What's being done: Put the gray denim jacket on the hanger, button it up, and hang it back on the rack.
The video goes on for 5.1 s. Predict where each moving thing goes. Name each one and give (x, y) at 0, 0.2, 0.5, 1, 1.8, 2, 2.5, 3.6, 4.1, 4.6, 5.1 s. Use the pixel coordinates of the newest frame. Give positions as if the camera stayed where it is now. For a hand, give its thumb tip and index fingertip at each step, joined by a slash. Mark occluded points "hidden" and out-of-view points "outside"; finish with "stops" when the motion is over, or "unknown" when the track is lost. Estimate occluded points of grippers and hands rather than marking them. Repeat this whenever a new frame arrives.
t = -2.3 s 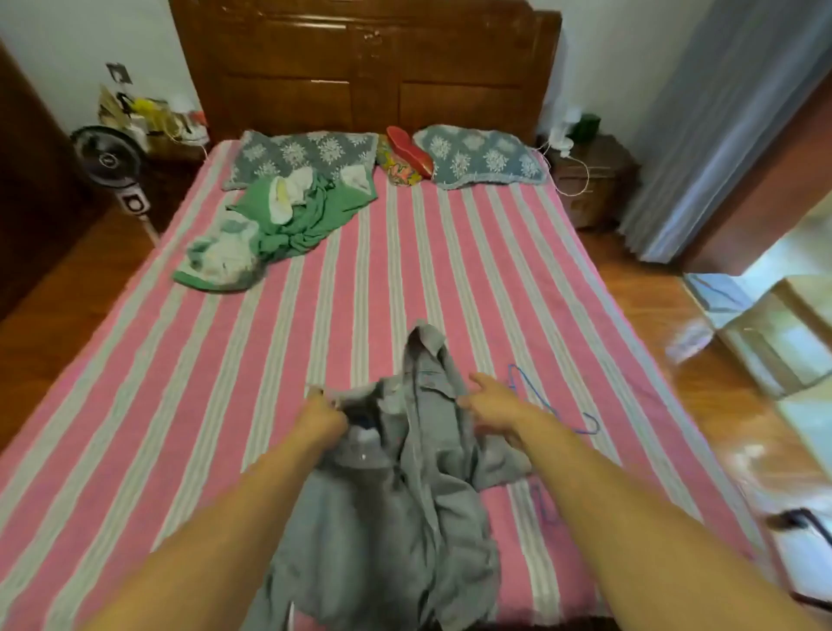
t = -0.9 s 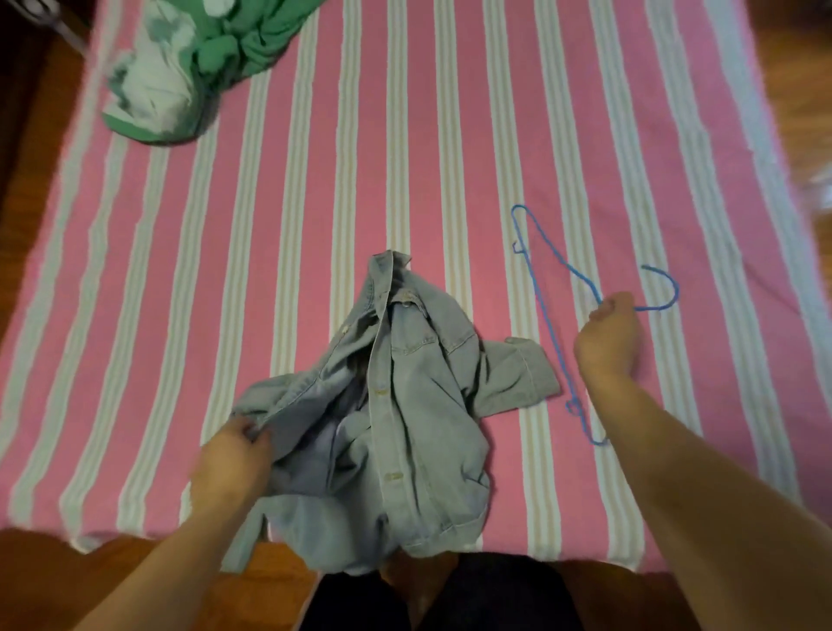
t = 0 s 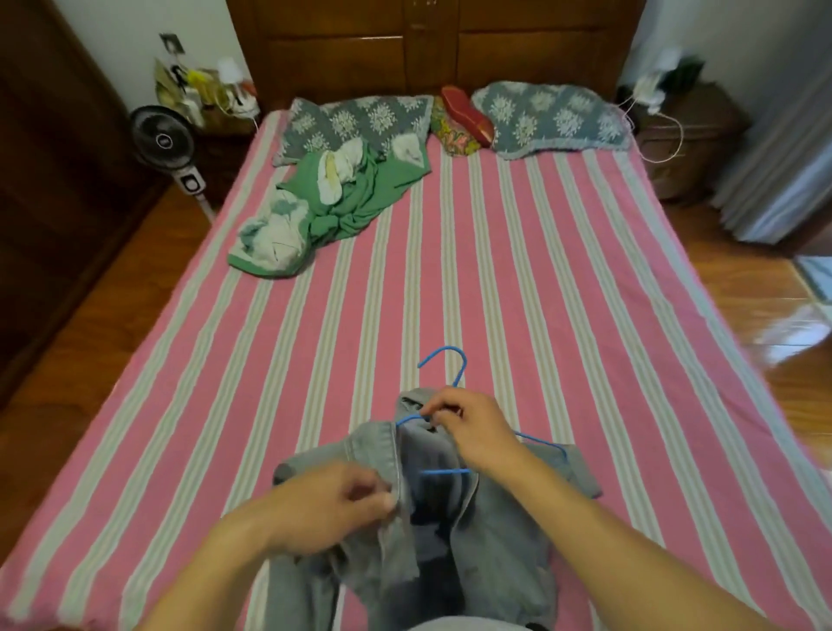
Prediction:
gray denim jacket: (422, 527) (419, 538) (435, 543) (393, 561) (423, 430) (464, 394) (459, 360) (339, 534) (409, 576) (448, 367) (441, 457)
blue wire hanger: (452, 423) (455, 431) (427, 467) outside (456, 250) (495, 232) (543, 64) (417, 191) (522, 158) (471, 61) (448, 359)
left hand: (392, 484)/(369, 499) (363, 430)/(336, 460) (400, 504)/(376, 514) outside (351, 295)/(301, 301) (397, 239)/(361, 256) (465, 32)/(400, 74) (354, 265)/(333, 176) (173, 334)/(165, 237) (334, 98)/(309, 111) (426, 488)/(421, 469)
right hand: (442, 416)/(424, 415) (437, 430)/(415, 428) (450, 489)/(430, 507) (379, 488)/(357, 444) outside outside (619, 280)/(763, 184) (423, 234)/(457, 231) (618, 175)/(602, 170) (506, 38)/(522, 86) (471, 475)/(483, 459)

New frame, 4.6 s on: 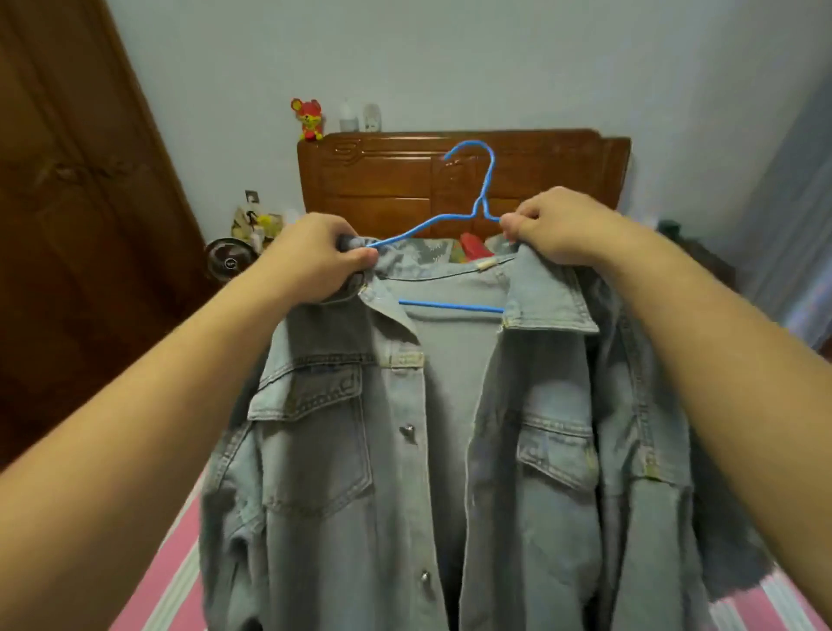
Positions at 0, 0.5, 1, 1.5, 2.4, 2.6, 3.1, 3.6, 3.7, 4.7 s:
gray denim jacket: (455, 449) (449, 585) (440, 579) (442, 578) (450, 622) (443, 617) outside (445, 609) (440, 610) outside
blue wire hanger: (477, 224) outside stops
left hand: (383, 248)/(365, 254) (431, 622)/(426, 599) outside outside outside outside outside (440, 544)/(441, 536) (442, 553)/(441, 547) outside
right hand: (496, 218)/(508, 244) (482, 610)/(495, 592) outside outside outside outside outside (463, 533)/(469, 534) (460, 532)/(465, 540) outside

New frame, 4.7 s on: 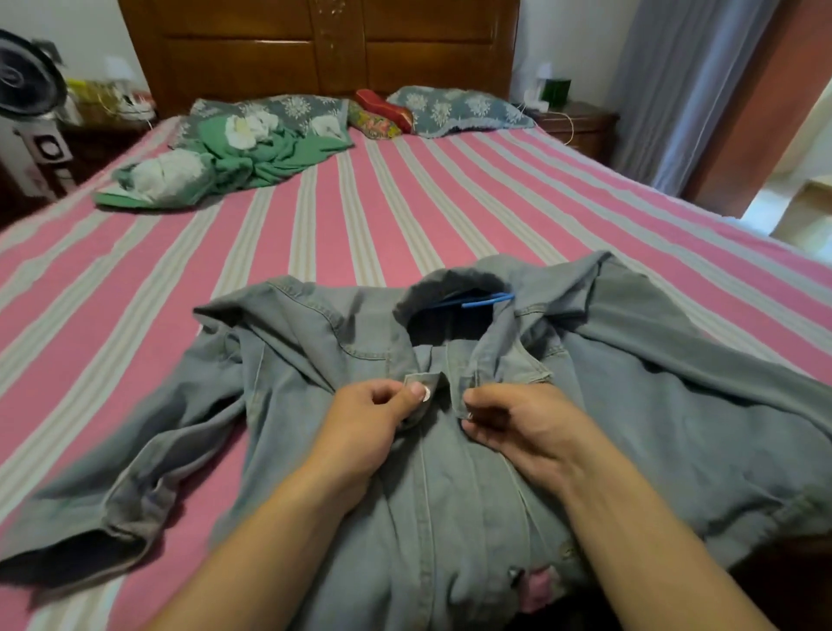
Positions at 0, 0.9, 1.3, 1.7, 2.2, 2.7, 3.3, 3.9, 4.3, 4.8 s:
gray denim jacket: (449, 455) (464, 451) (468, 460) (464, 467) (469, 467) (467, 466) (462, 466) (461, 466) (476, 467) (498, 451)
blue wire hanger: (478, 302) (478, 302) (478, 302) (478, 302) (478, 302) (478, 302) (478, 302) (478, 302) (478, 302) (468, 209)
left hand: (425, 383)/(424, 414) (425, 370)/(425, 398) (456, 383)/(452, 405) (456, 379)/(450, 400) (465, 402)/(456, 402) (451, 402)/(468, 403) (446, 413)/(444, 416) (442, 393)/(450, 401) (473, 420)/(464, 420) (463, 406)/(485, 401)
right hand: (457, 397)/(459, 390) (495, 399)/(493, 369) (457, 408)/(464, 369) (462, 423)/(459, 380) (486, 454)/(448, 426) (478, 380)/(467, 371) (465, 376)/(454, 366) (453, 408)/(454, 400) (542, 297)/(541, 285) (472, 207)/(482, 215)

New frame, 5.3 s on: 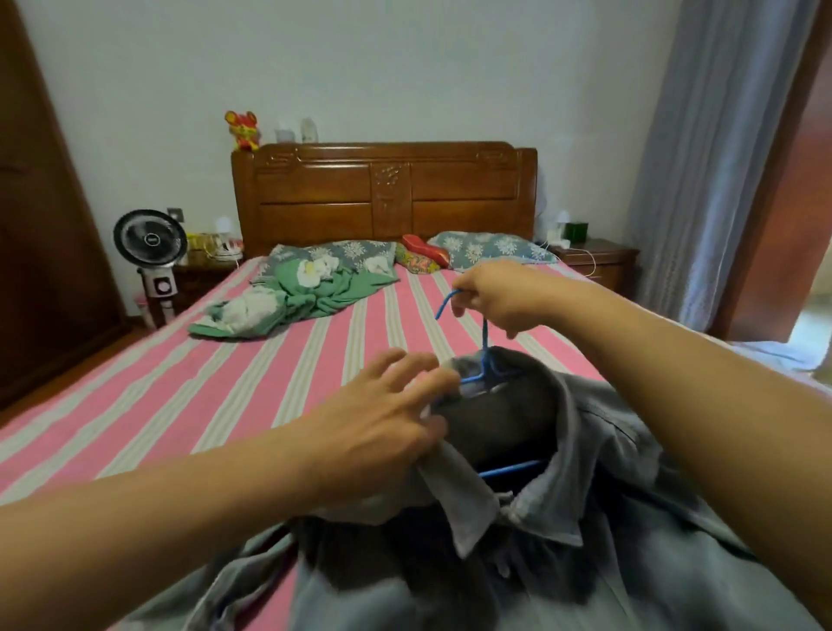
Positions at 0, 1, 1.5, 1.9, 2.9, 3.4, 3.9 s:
gray denim jacket: (501, 546) (474, 581) (479, 562) (488, 560) (491, 552) stops
blue wire hanger: (486, 372) (432, 394) stops
left hand: (410, 448)/(417, 432) (279, 599)/(277, 599) (454, 484)/(456, 490) (476, 491)/(478, 483) (468, 496)/(472, 497) stops
right hand: (465, 293)/(456, 307) (506, 542)/(508, 552) (473, 506)/(469, 493) (519, 468)/(507, 451) (478, 442)/(480, 469) (488, 445)/(487, 442) (482, 446)/(476, 444)

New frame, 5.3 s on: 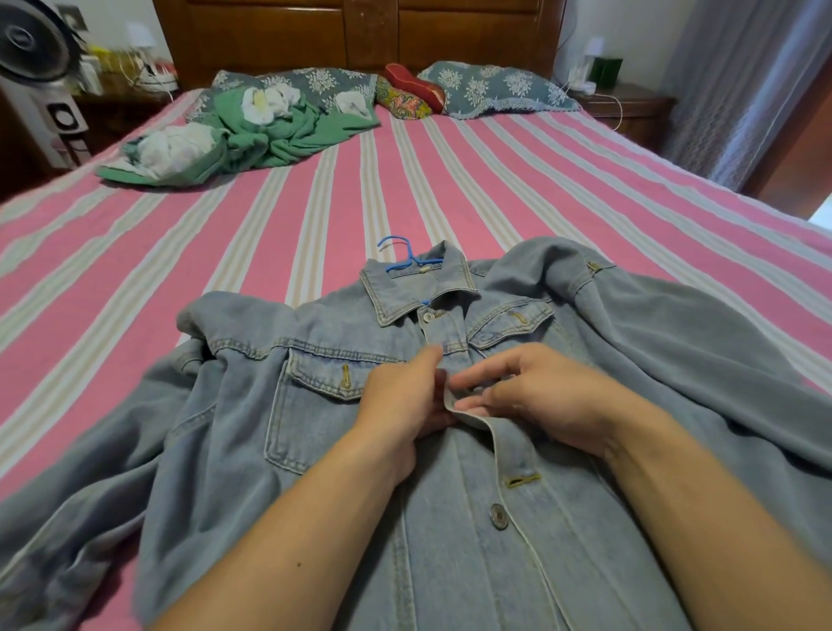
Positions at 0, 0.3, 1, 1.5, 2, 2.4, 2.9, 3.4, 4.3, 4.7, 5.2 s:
gray denim jacket: (462, 462) (466, 460) (462, 461) (462, 463) (465, 466) (451, 464) (451, 458) (444, 448) (442, 437) stops
left hand: (450, 365)/(456, 378) (445, 372)/(439, 381) (437, 394)/(427, 370) (444, 390)/(430, 358) (435, 387)/(429, 367) (404, 373)/(417, 362) (295, 397)/(269, 380) (303, 372)/(311, 337) (321, 357)/(329, 358) (323, 348)/(335, 357) (326, 361)/(330, 360)
right hand: (480, 411)/(450, 395) (489, 394)/(464, 392) (444, 385)/(443, 381) (449, 374)/(434, 365) (454, 377)/(443, 376) (437, 396)/(463, 410) (329, 378)/(345, 376) (343, 350)/(363, 374) (336, 356)/(337, 362) stops

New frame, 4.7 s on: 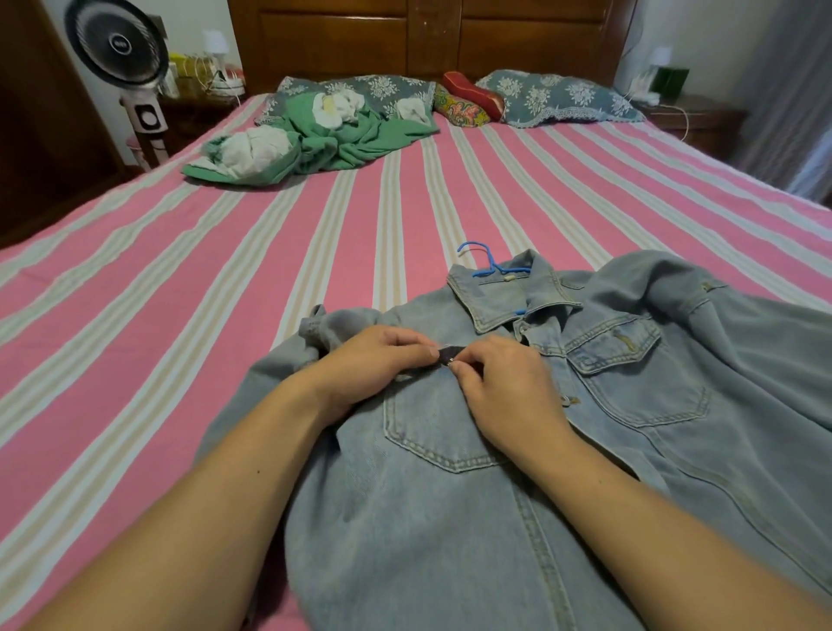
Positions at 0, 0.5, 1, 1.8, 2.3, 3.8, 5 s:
gray denim jacket: (566, 455) (566, 456) (569, 455) (569, 459) (568, 456) (586, 476) (568, 449)
left hand: (436, 352)/(446, 363) (436, 366)/(439, 365) (440, 363)/(451, 364) (441, 372)/(449, 378) (437, 379)/(443, 385) (501, 408)/(453, 410) (584, 317)/(597, 325)
right hand: (453, 357)/(455, 365) (451, 357)/(452, 363) (452, 358)/(448, 359) (447, 382)/(445, 374) (454, 386)/(437, 375) (631, 351)/(587, 315) (594, 361)/(590, 354)

